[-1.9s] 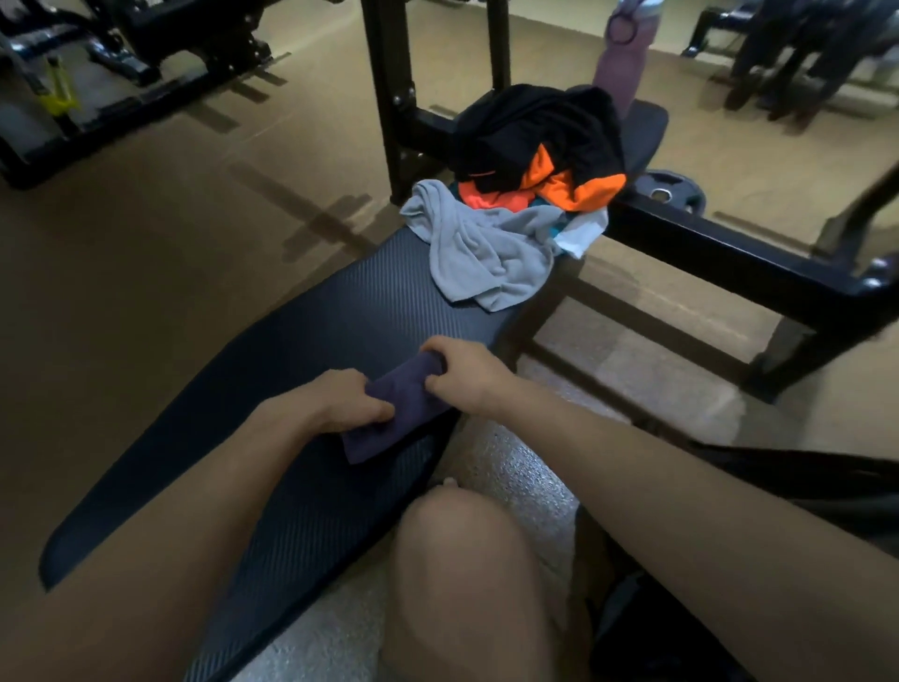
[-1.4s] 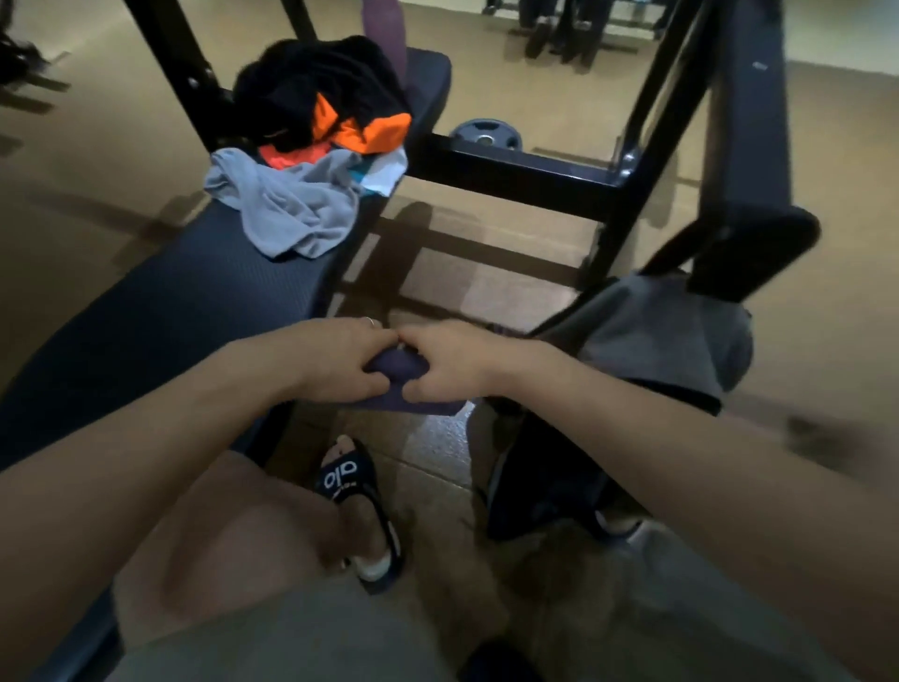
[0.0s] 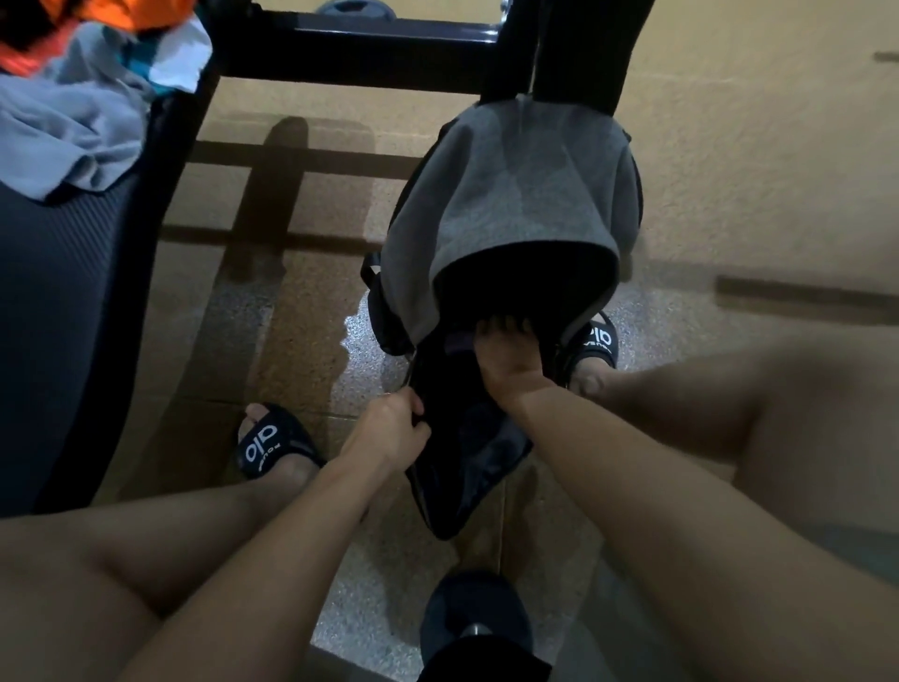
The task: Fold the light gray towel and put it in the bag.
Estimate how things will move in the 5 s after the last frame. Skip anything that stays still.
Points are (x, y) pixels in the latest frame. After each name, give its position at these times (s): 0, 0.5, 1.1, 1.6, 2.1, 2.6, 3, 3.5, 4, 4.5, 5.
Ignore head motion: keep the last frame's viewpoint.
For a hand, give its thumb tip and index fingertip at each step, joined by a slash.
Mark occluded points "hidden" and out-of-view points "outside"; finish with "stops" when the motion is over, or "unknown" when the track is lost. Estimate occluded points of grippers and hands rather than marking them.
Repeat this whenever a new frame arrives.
light gray towel: (73, 124) (73, 124) (73, 124) (8, 129) outside outside outside outside outside outside outside
gray and black backpack: (503, 281) (424, 332) stops
left hand: (419, 423)/(418, 409) (328, 365)/(332, 348) (85, 248)/(49, 212) (39, 236)/(12, 222) outside outside outside outside outside outside outside
right hand: (492, 350)/(489, 336) (370, 338)/(368, 332) (85, 200)/(51, 144) (15, 219)/(33, 210) outside outside outside outside outside outside outside

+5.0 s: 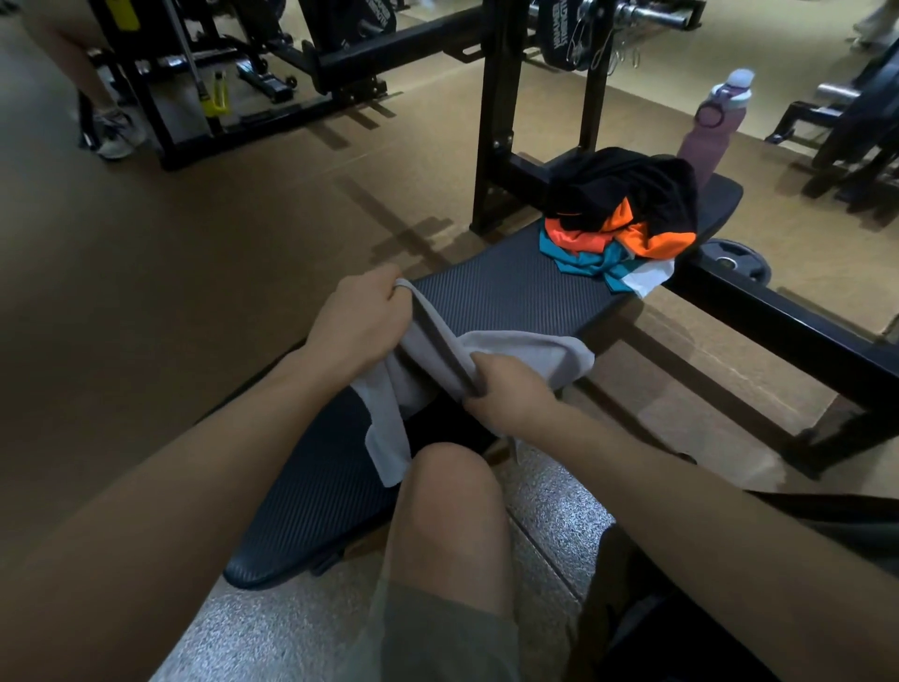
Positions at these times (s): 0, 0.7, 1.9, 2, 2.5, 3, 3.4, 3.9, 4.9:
light gray towel: (437, 366) (437, 340) (476, 385) (468, 388) (460, 388) (441, 392) (463, 359) (463, 361) (510, 334)
left hand: (395, 284)/(387, 305) (305, 278)/(305, 304) (458, 334)/(447, 327) (450, 335)/(445, 326) (424, 312)/(418, 315) (393, 302)/(386, 296) (386, 292)/(385, 279) (366, 296)/(374, 282) (415, 331)/(388, 336)
right hand: (464, 400)/(468, 377) (563, 289)/(565, 297) (495, 283)/(477, 267) (517, 283)/(493, 259) (519, 351)/(539, 348) (522, 407)/(512, 403) (538, 332)/(547, 324) (530, 322)/(544, 318) (581, 226)/(590, 212)

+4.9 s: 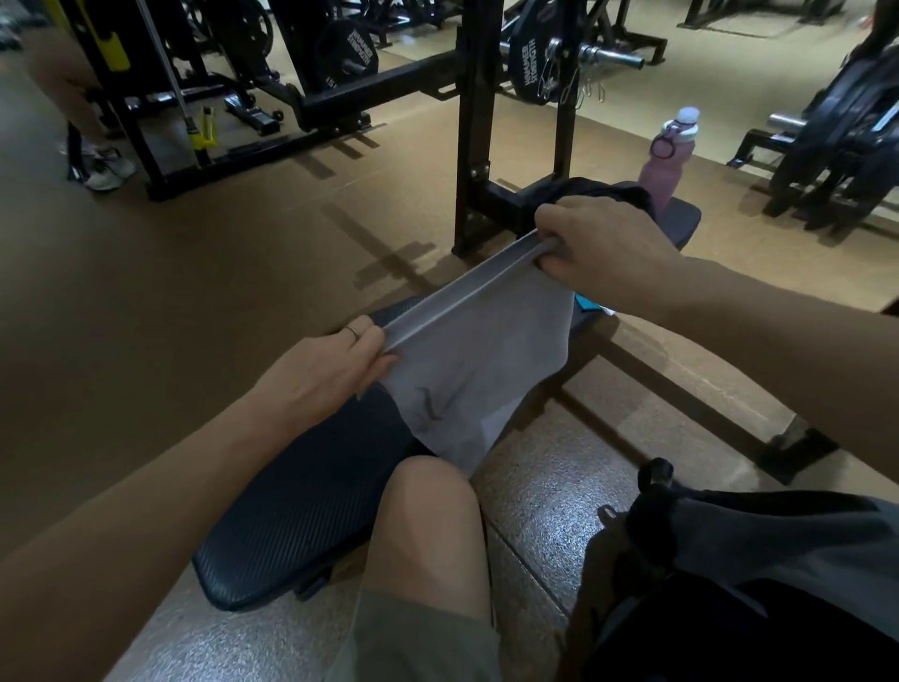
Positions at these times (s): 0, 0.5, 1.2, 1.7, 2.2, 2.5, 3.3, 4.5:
light gray towel: (478, 352) (478, 323) (442, 331) (441, 331) (445, 326) (447, 332) (402, 313) (424, 360)
left hand: (390, 351)/(366, 357) (364, 327)/(364, 325) (323, 272)/(291, 287) (312, 284)/(309, 283) (308, 276)/(307, 261) (318, 281)/(312, 284) (262, 244)/(255, 251) (380, 436)/(380, 443)
right hand: (537, 253)/(544, 241) (560, 211)/(567, 211) (561, 257)/(574, 256) (565, 243)/(580, 249) (569, 241)/(581, 245) (574, 242)/(579, 251) (502, 199)/(489, 186) (541, 370)/(537, 368)

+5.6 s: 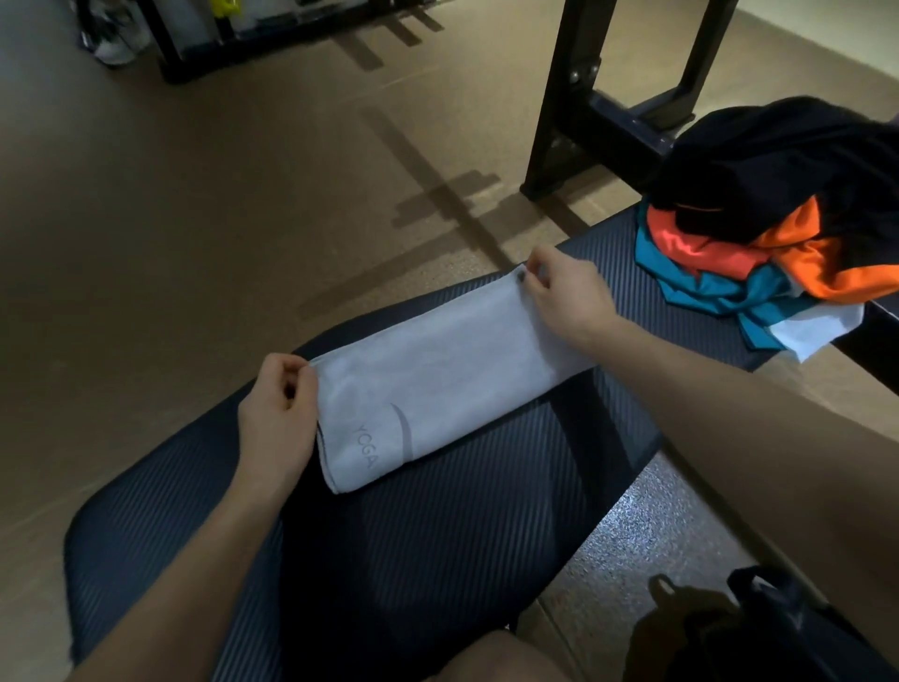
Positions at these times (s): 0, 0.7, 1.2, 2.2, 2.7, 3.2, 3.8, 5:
light gray towel: (442, 374) (444, 373) (463, 386) (536, 426) (539, 427) (535, 442) (534, 427) (532, 410)
left hand: (307, 364)/(314, 373) (321, 358)/(316, 364) (344, 403)/(340, 396) (445, 509)/(430, 482) (452, 502)/(444, 478) (434, 561)/(456, 545) (468, 458)/(465, 474) (475, 509)/(486, 451)
right hand: (525, 267)/(531, 274) (533, 284)/(557, 283) (576, 316)/(582, 306) (570, 616)/(538, 561) (586, 589)/(552, 553) (601, 571)/(583, 556) (609, 463)/(620, 473) (603, 527)/(569, 466)

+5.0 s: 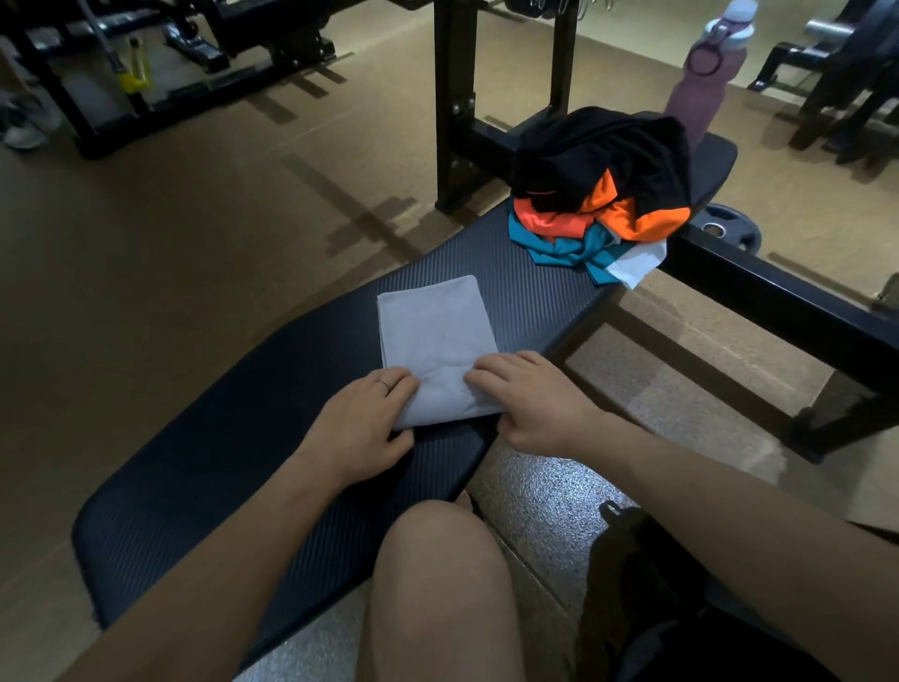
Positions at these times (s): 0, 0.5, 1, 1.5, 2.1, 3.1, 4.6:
light gray towel: (440, 350) (444, 373) (435, 373) (434, 367) (432, 390) (510, 440) (725, 665)
gray and black backpack: (751, 612) (751, 612) (751, 612) (751, 612) (751, 612) (751, 612) (822, 627)
left hand: (410, 431)/(413, 390) (403, 399)/(398, 408) (400, 382)/(382, 390) (433, 437)/(413, 394) (388, 392)/(376, 407) (489, 433)/(500, 426) (665, 664)/(645, 643)
right hand: (502, 420)/(475, 387) (500, 378)/(498, 368) (484, 360)/(488, 348) (489, 422)/(463, 380) (471, 386)/(457, 352) (554, 447)/(557, 378) outside

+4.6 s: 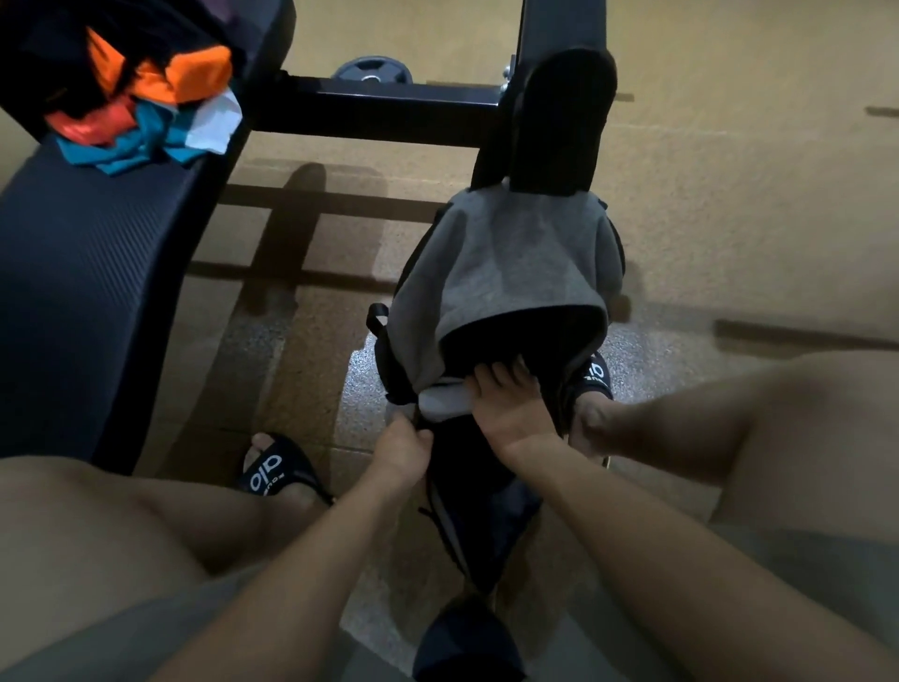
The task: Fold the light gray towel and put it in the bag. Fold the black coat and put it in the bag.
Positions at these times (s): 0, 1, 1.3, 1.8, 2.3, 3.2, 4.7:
black coat with orange lining: (112, 56) (112, 56) (112, 56) (94, 29) (43, 48) outside outside
gray and black backpack: (499, 330) (526, 327) stops
left hand: (420, 433)/(410, 431) (310, 347)/(310, 345) (190, 280)/(176, 239) (140, 237)/(102, 195) (80, 179)/(42, 174) outside outside
right hand: (487, 412)/(489, 418) (333, 330)/(330, 322) (208, 227)/(190, 182) (145, 59)/(169, 9) (3, 100)/(16, 104) outside outside

